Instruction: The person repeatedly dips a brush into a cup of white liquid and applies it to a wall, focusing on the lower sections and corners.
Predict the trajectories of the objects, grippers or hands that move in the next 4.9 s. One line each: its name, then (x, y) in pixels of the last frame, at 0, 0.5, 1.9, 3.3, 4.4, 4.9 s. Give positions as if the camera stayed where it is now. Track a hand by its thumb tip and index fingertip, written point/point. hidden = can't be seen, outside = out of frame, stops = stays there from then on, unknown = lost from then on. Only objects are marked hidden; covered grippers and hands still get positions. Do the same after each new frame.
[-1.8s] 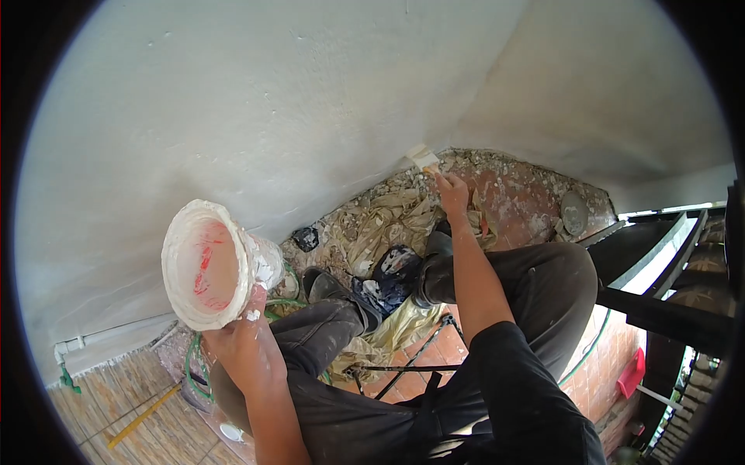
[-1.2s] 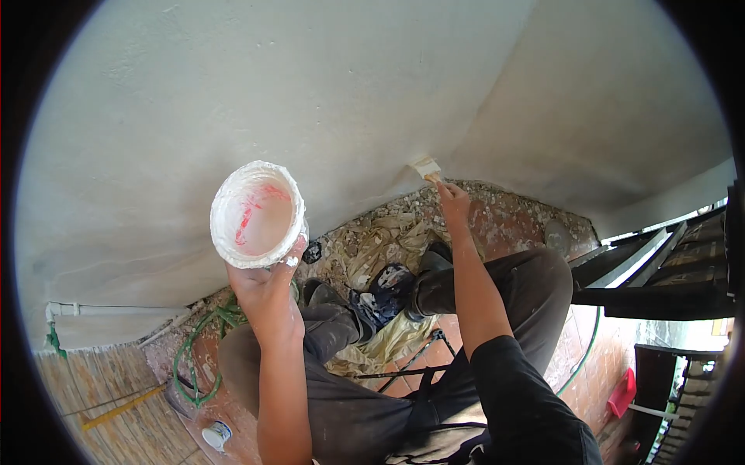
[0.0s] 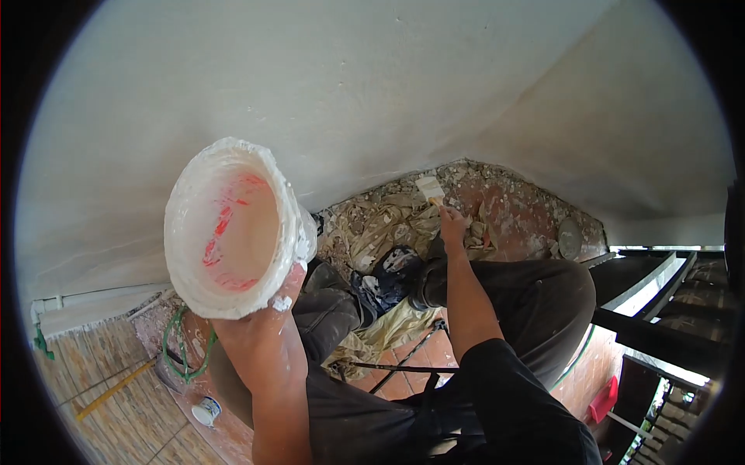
paint-coated plastic cup: (239, 230) (243, 260) (257, 231) (271, 226) (282, 235) (263, 246)
wooden paintbrush with red tip: (434, 196) (432, 185) (431, 178) (454, 138) (449, 179) (443, 180)
left hand: (271, 280)/(223, 242) (276, 304)/(223, 260) (297, 283)/(242, 239) (325, 277)/(251, 222) (327, 273)/(263, 237) (303, 295)/(262, 262)
right hand: (442, 205)/(438, 211) (438, 194)/(437, 200) (438, 186)/(439, 186) (469, 146)/(467, 155) (458, 188)/(456, 189) (452, 189)/(452, 188)

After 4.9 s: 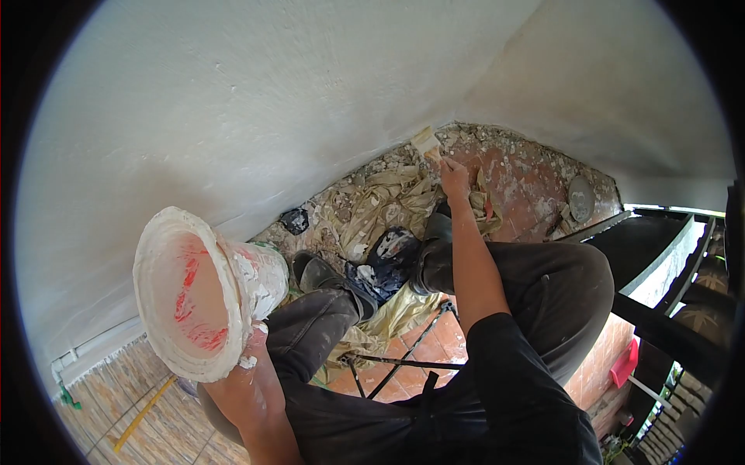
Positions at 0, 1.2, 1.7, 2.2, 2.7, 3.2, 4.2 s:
wooden paintbrush with red tip: (431, 150) (393, 151) (433, 110) (431, 146) (452, 106) (420, 154) (395, 136)
left hand: (256, 338)/(213, 306) (234, 339)/(188, 294) (233, 346)/(185, 296) (246, 316)/(202, 280) (237, 330)/(181, 288) (253, 324)/(201, 279) (239, 336)/(188, 291)
right hand: (443, 160)/(443, 158) (410, 161)/(412, 159) (446, 123)/(436, 131) (441, 154)/(441, 167) (468, 118)/(463, 128) (428, 162)/(430, 175) (403, 153)/(395, 160)

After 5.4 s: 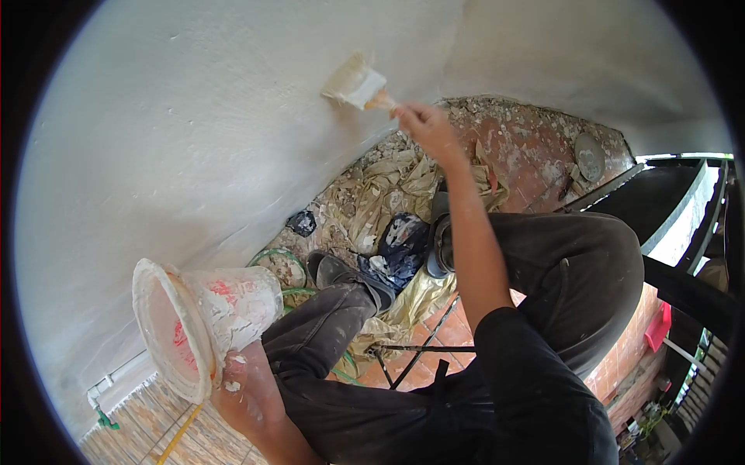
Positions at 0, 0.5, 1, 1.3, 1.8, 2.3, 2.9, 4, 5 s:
paint-coated plastic cup: (204, 322) (213, 303) (199, 311) (205, 307) (214, 291) (219, 289) (226, 282) (232, 269) (233, 282)
wooden paintbrush with red tip: (371, 95) (408, 143) (414, 47) (404, 65) (420, 124) (408, 79) (407, 101) (502, 30) (416, 129)
left hand: (236, 361)/(200, 309) (245, 336)/(200, 298) (227, 349)/(186, 302) (231, 342)/(193, 302) (247, 317)/(202, 290) (257, 321)/(207, 285) (258, 310)/(213, 283) (264, 291)/(219, 273) (260, 310)/(219, 281)
right hand: (399, 108)/(395, 121) (415, 151)/(418, 164) (449, 68)/(434, 89) (428, 90)/(415, 99) (429, 132)/(431, 139) (431, 89)/(426, 105) (428, 119)/(420, 129) (507, 60)/(488, 61) (415, 146)/(419, 141)

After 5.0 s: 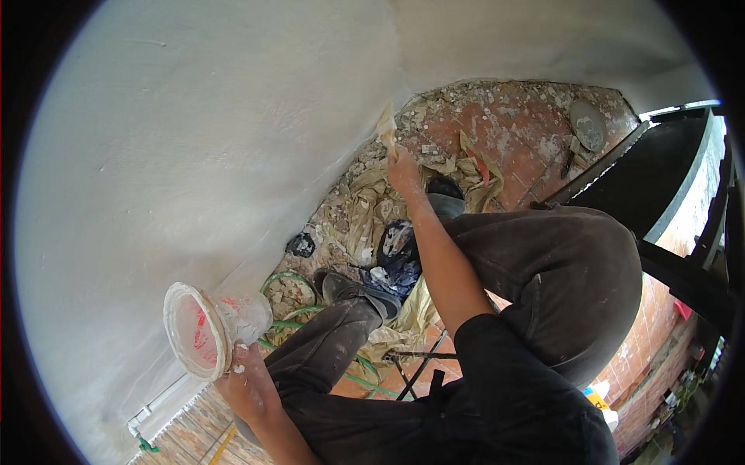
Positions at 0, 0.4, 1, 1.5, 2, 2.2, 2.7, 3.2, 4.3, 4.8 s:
paint-coated plastic cup: (215, 328) (213, 329) (204, 334) (178, 379) (192, 376) (191, 379) (201, 388) (197, 388) (147, 375) (146, 362)
wooden paintbrush with red tip: (389, 136) (342, 183) (236, 212) hidden (201, 436) (209, 448) (233, 450) outside (333, 134) (354, 163)
left hand: (236, 349)/(209, 326) (237, 349)/(206, 329) (237, 354)/(181, 336) (207, 374)/(146, 385) (220, 363)/(157, 386) (222, 368)/(159, 388) (235, 375)/(179, 399) (229, 376)/(167, 398) (166, 380)/(142, 371) (164, 367)/(141, 360)
right hand: (390, 154)/(394, 147) (338, 203)/(345, 204) (269, 193)/(290, 200) unknown

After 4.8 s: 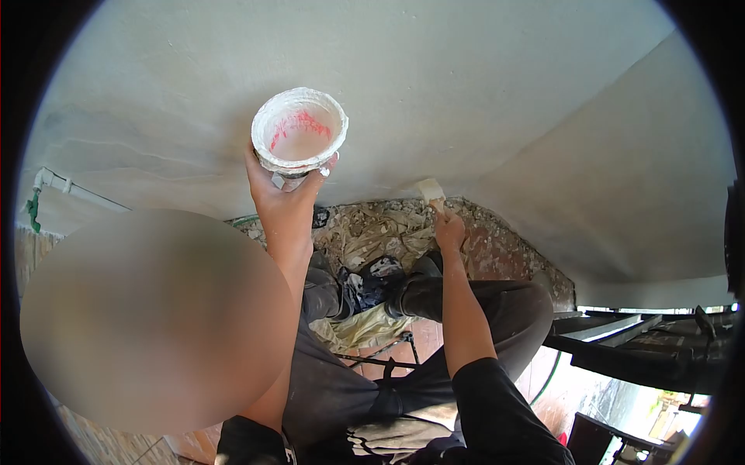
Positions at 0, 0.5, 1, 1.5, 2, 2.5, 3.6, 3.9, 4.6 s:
paint-coated plastic cup: (299, 135) (300, 140) (309, 140) (313, 142) (319, 143) (323, 144) (378, 168) (395, 176) (395, 185)
wooden paintbrush with red tip: (435, 200) (434, 182) (460, 163) (466, 165) (456, 175) (445, 202) (509, 160) (494, 198) (480, 212)
left hand: (334, 159)/(277, 127) (334, 167)/(280, 134) (344, 168)/(290, 134) (346, 168)/(294, 133) (350, 170)/(298, 135) (354, 174)/(301, 135) (372, 199)/(349, 141) (390, 206)/(367, 150) (392, 208)/(378, 160)
right hand: (440, 210)/(445, 207) (438, 200)/(444, 196) (460, 185)/(465, 178) (460, 186)/(465, 181) (460, 189)/(464, 190) (450, 207)/(458, 213) (542, 192)/(538, 174) (524, 218)/(520, 203) (502, 217)/(493, 213)

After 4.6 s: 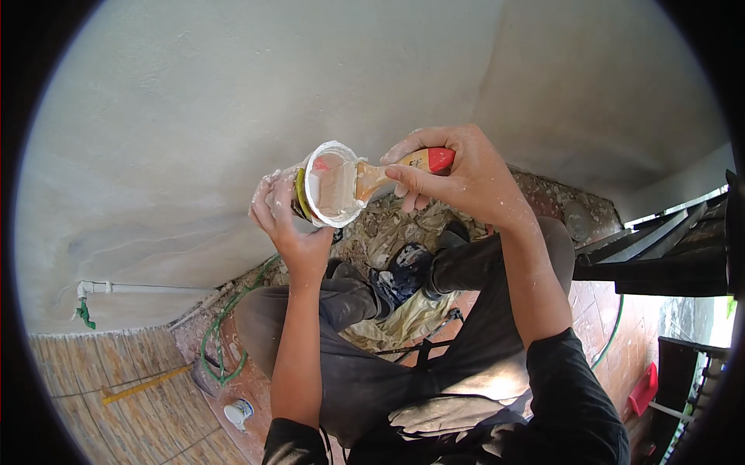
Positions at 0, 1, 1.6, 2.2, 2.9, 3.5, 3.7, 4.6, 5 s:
paint-coated plastic cup: (321, 186) (304, 187) (298, 183) (306, 187) (317, 191) (305, 187) (303, 184) (267, 180) (236, 188)
wooden paintbrush with red tip: (375, 177) (372, 181) (379, 173) (376, 168) (385, 182) (356, 193) (355, 189) (365, 146) (401, 132)
left hand: (335, 205)/(291, 176) (317, 204)/(275, 178) (315, 201)/(262, 177) (322, 205)/(280, 176) (329, 207)/(287, 179) (316, 204)/(274, 178) (316, 202)/(270, 176) (294, 198)/(232, 186) (269, 196)/(218, 193)
right hand: (396, 172)/(395, 171) (391, 181)/(390, 162) (412, 169)/(414, 158) (404, 159)/(405, 159) (404, 166)/(412, 175) (370, 196)/(387, 184) (371, 193)/(384, 181) (386, 155)/(394, 145) (407, 149)/(418, 152)

